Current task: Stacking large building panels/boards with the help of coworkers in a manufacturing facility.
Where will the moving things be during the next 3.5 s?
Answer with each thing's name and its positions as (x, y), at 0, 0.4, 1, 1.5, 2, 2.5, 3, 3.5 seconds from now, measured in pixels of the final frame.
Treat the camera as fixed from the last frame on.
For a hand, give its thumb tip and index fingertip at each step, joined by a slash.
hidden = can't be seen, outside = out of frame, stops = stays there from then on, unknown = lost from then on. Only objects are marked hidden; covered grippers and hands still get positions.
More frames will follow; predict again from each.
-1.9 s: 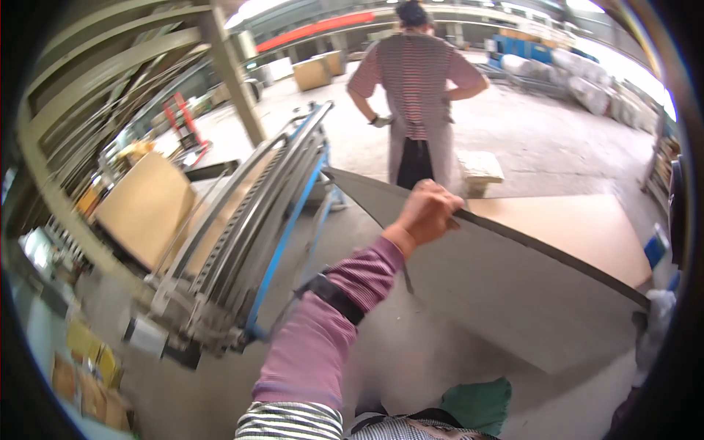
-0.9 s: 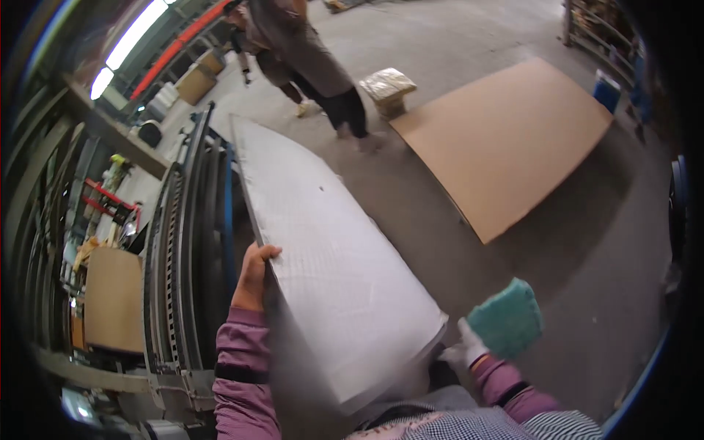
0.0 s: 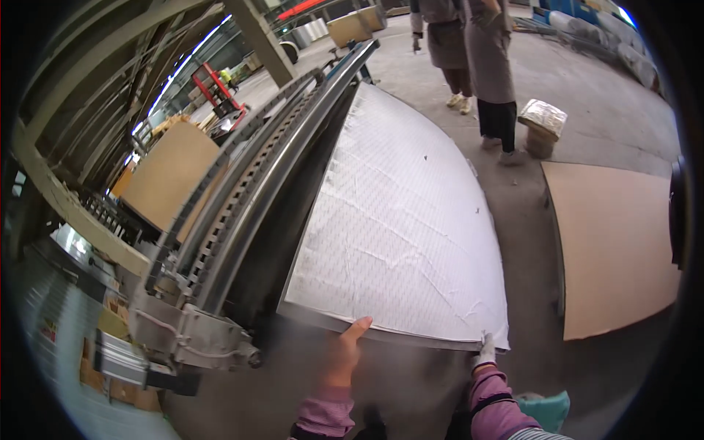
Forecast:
large white-faced panel: (405, 214) (393, 225) (386, 237) (374, 237) (373, 243) (382, 251) stops
left hand: (366, 328)/(363, 319) (354, 320)/(352, 317) (334, 316)/(331, 311) (323, 315)/(314, 301) (328, 326)/(314, 312) (340, 348)/(326, 332) (330, 332)/(320, 317) (337, 336)/(323, 317)
right hand: (487, 334)/(477, 332) (475, 328)/(468, 327) (456, 330)/(455, 337) (445, 330)/(442, 335) (465, 336)/(456, 333) (474, 345)/(468, 344) stops

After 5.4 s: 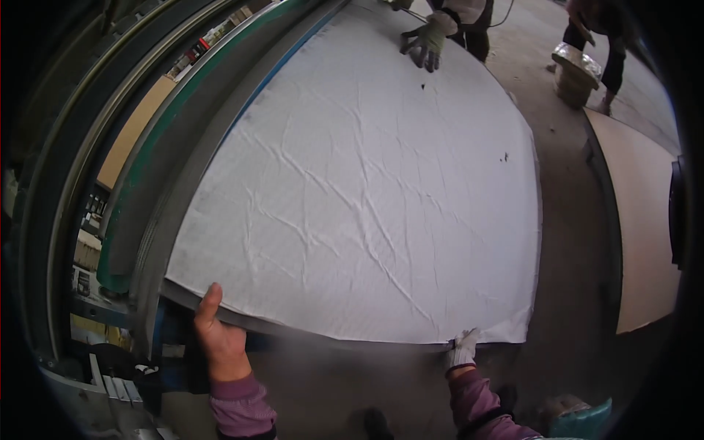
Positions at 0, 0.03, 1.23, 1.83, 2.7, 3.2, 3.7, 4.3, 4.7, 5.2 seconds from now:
large white-faced panel: (374, 176) (374, 176) (372, 184) (394, 170) (546, 311) stops
left hand: (213, 289)/(214, 263) (212, 290)/(212, 263) (219, 285)/(225, 283) (206, 281)/(211, 280) (271, 327)/(263, 317) outside outside outside outside outside
right hand: (481, 328)/(469, 329) (479, 326)/(467, 328) (468, 326)/(461, 333) (452, 330)/(446, 334) outside/(520, 437) outside unknown

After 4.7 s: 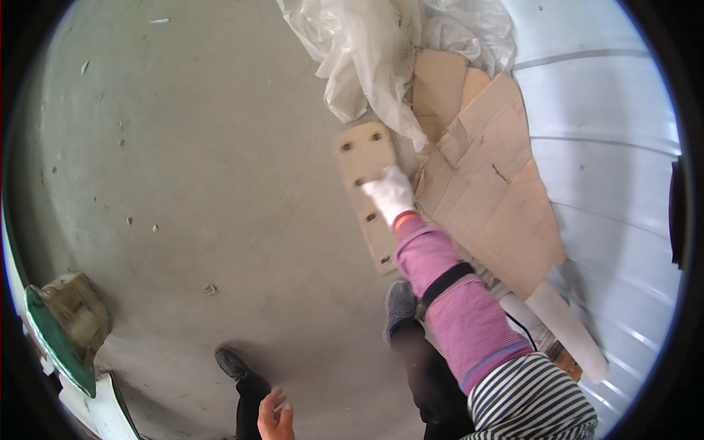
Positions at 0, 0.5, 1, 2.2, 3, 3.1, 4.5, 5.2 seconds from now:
large white-faced panel: (101, 416) (101, 416) (101, 416) (101, 416) (101, 416) (101, 416) (144, 421) outside
tan plate with eight holes: (373, 192) (238, 275) (238, 275) (238, 275) (135, 297) (128, 301) (90, 355) (93, 362)
left hand: (288, 406)/(279, 391) outside outside (157, 439)/(162, 433) (133, 361)/(135, 358) (132, 363)/(133, 361) (145, 408)/(154, 405) (147, 408)/(164, 411)
right hand: (367, 186)/(375, 178) (368, 380)/(365, 343) (535, 190)/(488, 167) (116, 411)/(121, 405) (125, 339)/(125, 332) (120, 340)/(120, 333) (81, 347)/(77, 339) (100, 392)/(100, 387)

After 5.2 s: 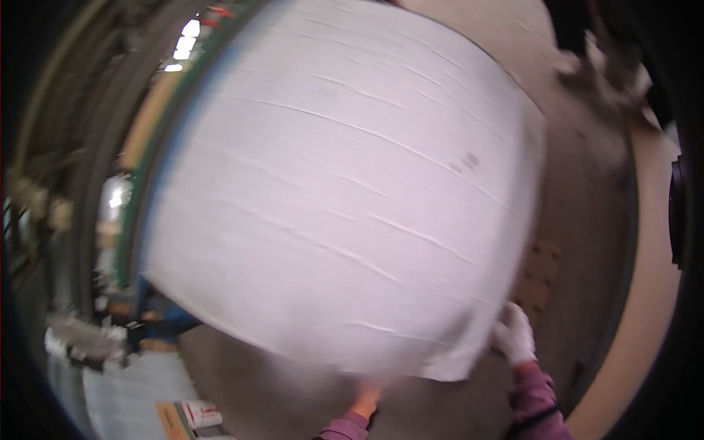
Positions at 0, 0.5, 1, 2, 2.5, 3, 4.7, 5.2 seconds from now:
large white-faced panel: (347, 181) (392, 189) stops
left hand: (387, 384)/(370, 373) (261, 338)/(246, 328) outside (557, 401)/(553, 386) outside outside/(428, 434) outside unknown
right hand: (491, 322)/(498, 306) (484, 375)/(487, 353) outside unknown

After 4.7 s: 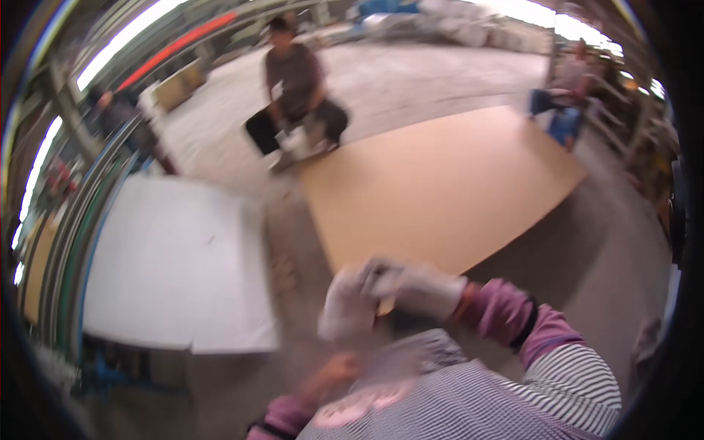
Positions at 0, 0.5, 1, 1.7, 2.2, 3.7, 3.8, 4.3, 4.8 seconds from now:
left hand: (358, 367)/(356, 360) (306, 265)/(302, 255) (295, 272)/(299, 263) (295, 271)/(298, 266) (262, 239)/(259, 224) (265, 286)/(253, 287) (286, 291)/(273, 292) (336, 393)/(325, 393) (279, 358)/(274, 365)
right hand: (375, 296)/(370, 289) (322, 239)/(311, 249) (294, 272)/(295, 278) (301, 294)/(298, 288) (296, 262)/(300, 262) (275, 359)/(263, 339) (295, 351)/(283, 335) (374, 339)/(369, 335) (433, 346)/(441, 336)

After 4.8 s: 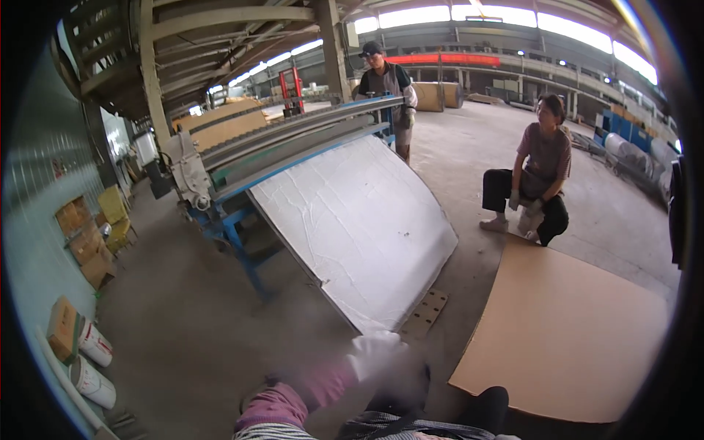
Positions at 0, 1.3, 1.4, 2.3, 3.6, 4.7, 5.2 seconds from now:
stool with green cushion: hidden hidden hidden hidden hidden (393, 435) outside
left hand: (406, 352)/(394, 353) (365, 333)/(368, 338) (355, 336)/(357, 341) (427, 208)/(423, 208) (468, 379)/(474, 378) (243, 426)/(234, 418) (294, 398)/(293, 387)
right hand: outside (491, 397)/(483, 401) (492, 396)/(483, 401) (384, 368)/(378, 350) (548, 290)/(551, 279) outside unknown

